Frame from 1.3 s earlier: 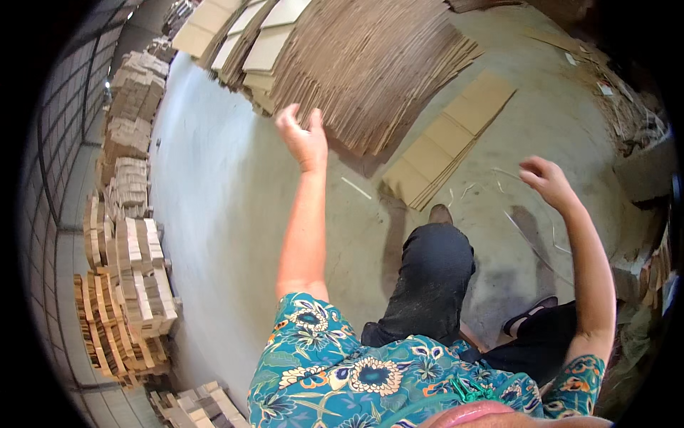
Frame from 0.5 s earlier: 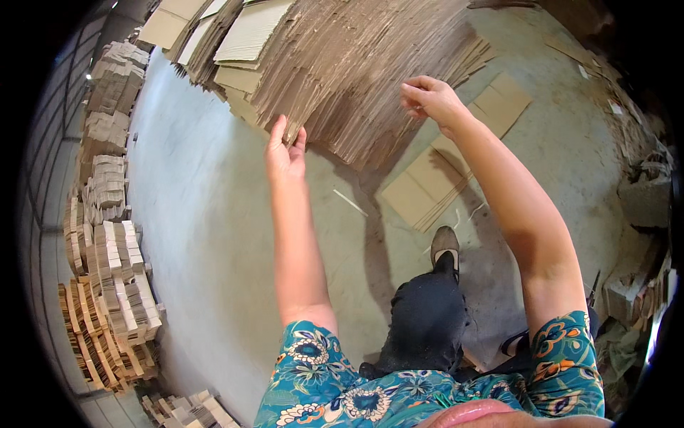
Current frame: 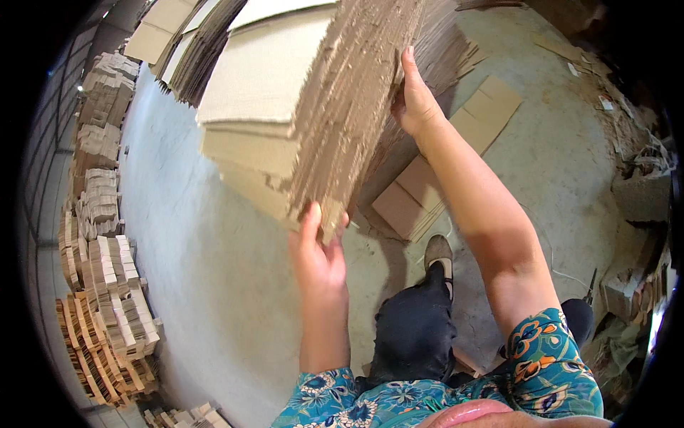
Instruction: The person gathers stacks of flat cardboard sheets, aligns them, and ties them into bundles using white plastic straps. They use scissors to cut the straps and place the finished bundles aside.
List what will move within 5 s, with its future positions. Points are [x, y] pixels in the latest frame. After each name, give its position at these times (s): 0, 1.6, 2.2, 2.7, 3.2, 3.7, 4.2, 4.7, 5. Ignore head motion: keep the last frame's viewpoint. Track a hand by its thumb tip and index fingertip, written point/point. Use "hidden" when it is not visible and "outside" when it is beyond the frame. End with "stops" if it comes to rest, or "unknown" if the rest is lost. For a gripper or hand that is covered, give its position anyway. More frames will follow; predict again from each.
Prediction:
thick stack of flat cardboard sheets: [326, 102] [579, 150] [572, 179] [579, 268] [537, 246] stops
thin stack of flat cardboard sheets: [449, 158] [449, 158] [449, 158] [449, 158] [449, 158] [426, 157] [435, 166] [476, 170] [577, 156]
left hand: [308, 206]/[309, 198] [552, 35]/[575, 32] [536, 88]/[542, 88] [566, 235]/[547, 198] [508, 239]/[497, 227] [389, 186]/[371, 173] [408, 200]/[387, 192] [443, 200]/[428, 177] [490, 203]/[505, 165]
right hand: [408, 48]/[387, 62] [643, 161]/[666, 136] [610, 174]/[630, 162] [593, 252]/[607, 251] [542, 256]/[550, 263] [549, 262]/[551, 265] [549, 261]/[553, 263] [542, 263]/[560, 263] [569, 206]/[580, 198]

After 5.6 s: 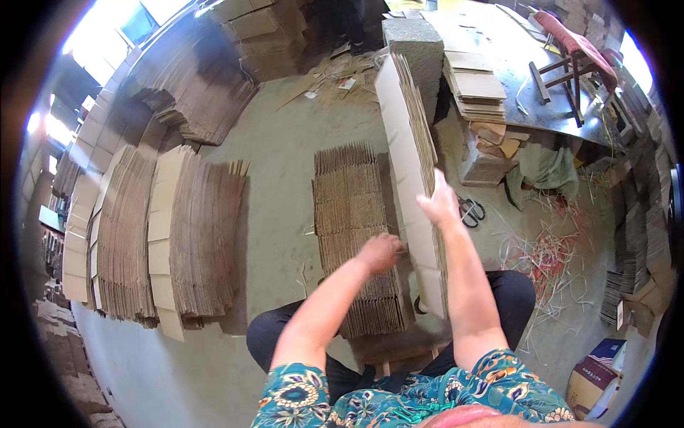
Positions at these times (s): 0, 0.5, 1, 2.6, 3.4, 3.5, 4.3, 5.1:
thin stack of flat cardboard sheets: [413, 171] [407, 225] [400, 228] [409, 219] stops
left hand: [394, 258]/[399, 247] [392, 278]/[394, 268] [366, 258]/[375, 243] [395, 278]/[403, 247] unknown
right hand: [420, 197]/[437, 170] [408, 245]/[420, 224] [393, 247]/[408, 230] [393, 159]/[400, 153] [383, 159]/[389, 157] [381, 160]/[389, 157] [375, 162]/[383, 158] [373, 160]/[375, 158]

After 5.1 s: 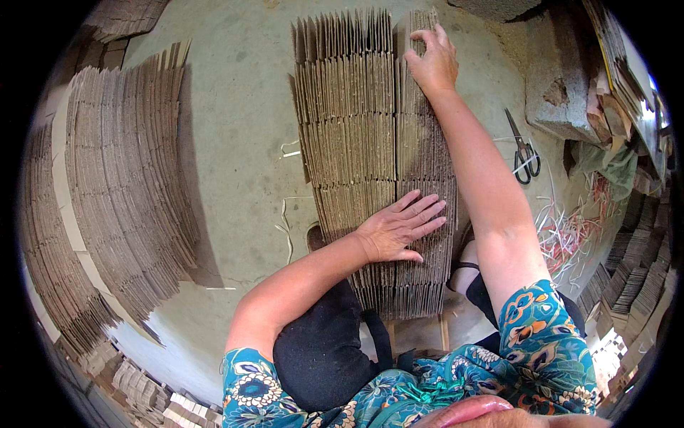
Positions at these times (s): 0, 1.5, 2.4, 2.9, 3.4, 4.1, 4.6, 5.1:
right hand: [407, 48]/[410, 44] [381, 53]/[399, 48] [371, 52]/[396, 47] [368, 49]/[380, 44] [366, 48]/[375, 42] [356, 48]/[364, 43] [336, 53]/[355, 44] [313, 65]/[342, 39]

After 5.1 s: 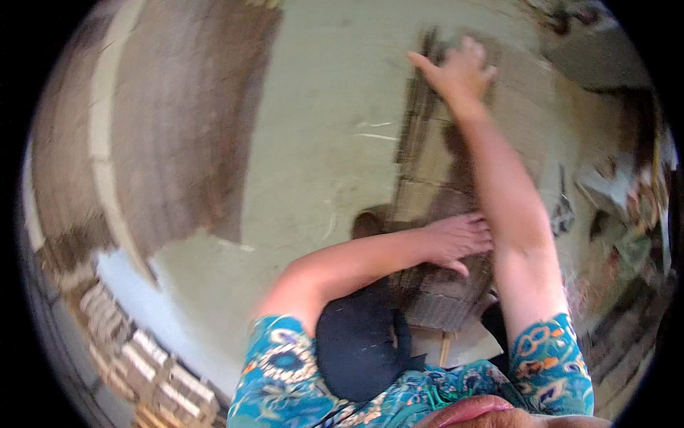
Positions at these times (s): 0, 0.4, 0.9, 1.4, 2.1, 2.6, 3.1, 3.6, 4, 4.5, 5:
thin stack of flat cardboard sheets: [105, 134] [105, 134] [115, 130] [102, 100] [56, 114] [288, 51] [606, 231] [553, 240] [533, 222] [523, 220] [521, 230]
white plastic strap: [378, 136] [378, 136] [378, 136] [378, 136] [378, 136] [378, 136] [378, 136] [378, 136] [378, 136] [378, 136] [535, 189]
left hand: [465, 278]/[502, 246] [432, 213]/[437, 172] [146, 193]/[118, 184] [114, 196]/[98, 185] [86, 247]/[68, 241] [241, 223]/[229, 201] [480, 175]/[484, 135] [475, 272]/[504, 252] [472, 261]/[496, 244] [483, 256]/[513, 230] [482, 262]/[507, 230]
right hand: [425, 62]/[455, 50] [438, 78]/[443, 63] [433, 124]/[434, 104] [432, 128]/[434, 106] [422, 129]/[429, 108] [364, 107]/[394, 75] unknown

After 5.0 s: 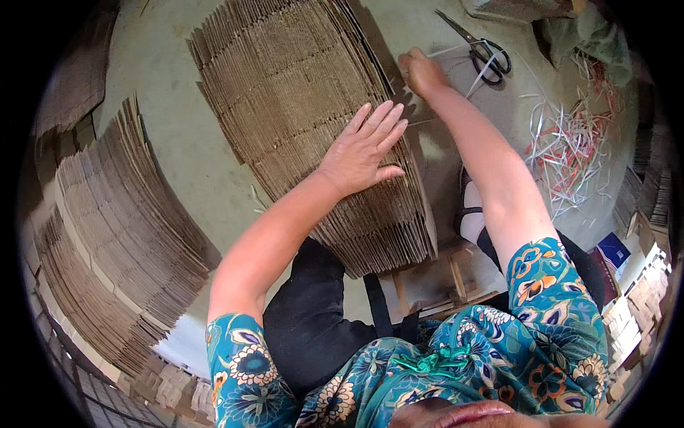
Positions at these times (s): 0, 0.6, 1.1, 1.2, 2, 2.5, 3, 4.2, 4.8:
white plastic strap: [438, 53] [382, 61] [369, 70] [350, 75] [344, 79] [356, 81] [332, 88] [346, 75] [299, 100]
left hand: [403, 172]/[404, 121] [403, 171]/[402, 122] [386, 136]/[386, 81] [381, 134]/[379, 83] [279, 143]/[273, 129] [249, 139]/[245, 146] [249, 124]/[248, 122] [252, 126]/[261, 118] [259, 128]/[267, 125]
right hand: [409, 72]/[403, 60] [380, 54]/[379, 54] [352, 64]/[344, 65] [344, 69]/[339, 69] [254, 130]/[254, 125] [255, 125]/[257, 121] [252, 120]/[253, 117] [274, 113]/[274, 106] [280, 107]/[291, 97]

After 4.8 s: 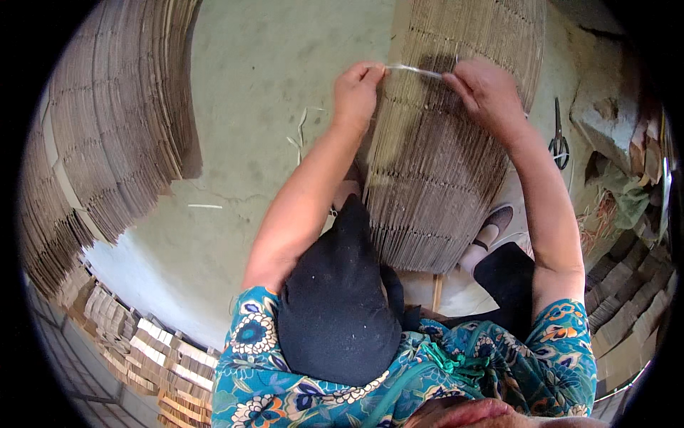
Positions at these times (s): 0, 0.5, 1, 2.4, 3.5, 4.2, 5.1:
white plastic strap: [438, 75] [487, 94] [449, 80] [486, 95] [486, 95] [474, 84] [474, 84]
white plastic strap: [317, 109] [317, 109] [317, 109] [317, 109] [317, 109] [376, 119] [528, 173]
left hand: [379, 63]/[386, 67] [387, 46]/[396, 56] [399, 61]/[399, 65] [391, 60]/[392, 56] [392, 60]/[391, 56] [355, 109]/[357, 100] [346, 89]/[343, 86]
right hand: [448, 76]/[460, 77] [400, 63]/[402, 69] [418, 69]/[433, 75] [400, 69]/[407, 69] [417, 61]/[415, 53] [538, 139]/[541, 134] [508, 144]/[509, 139]

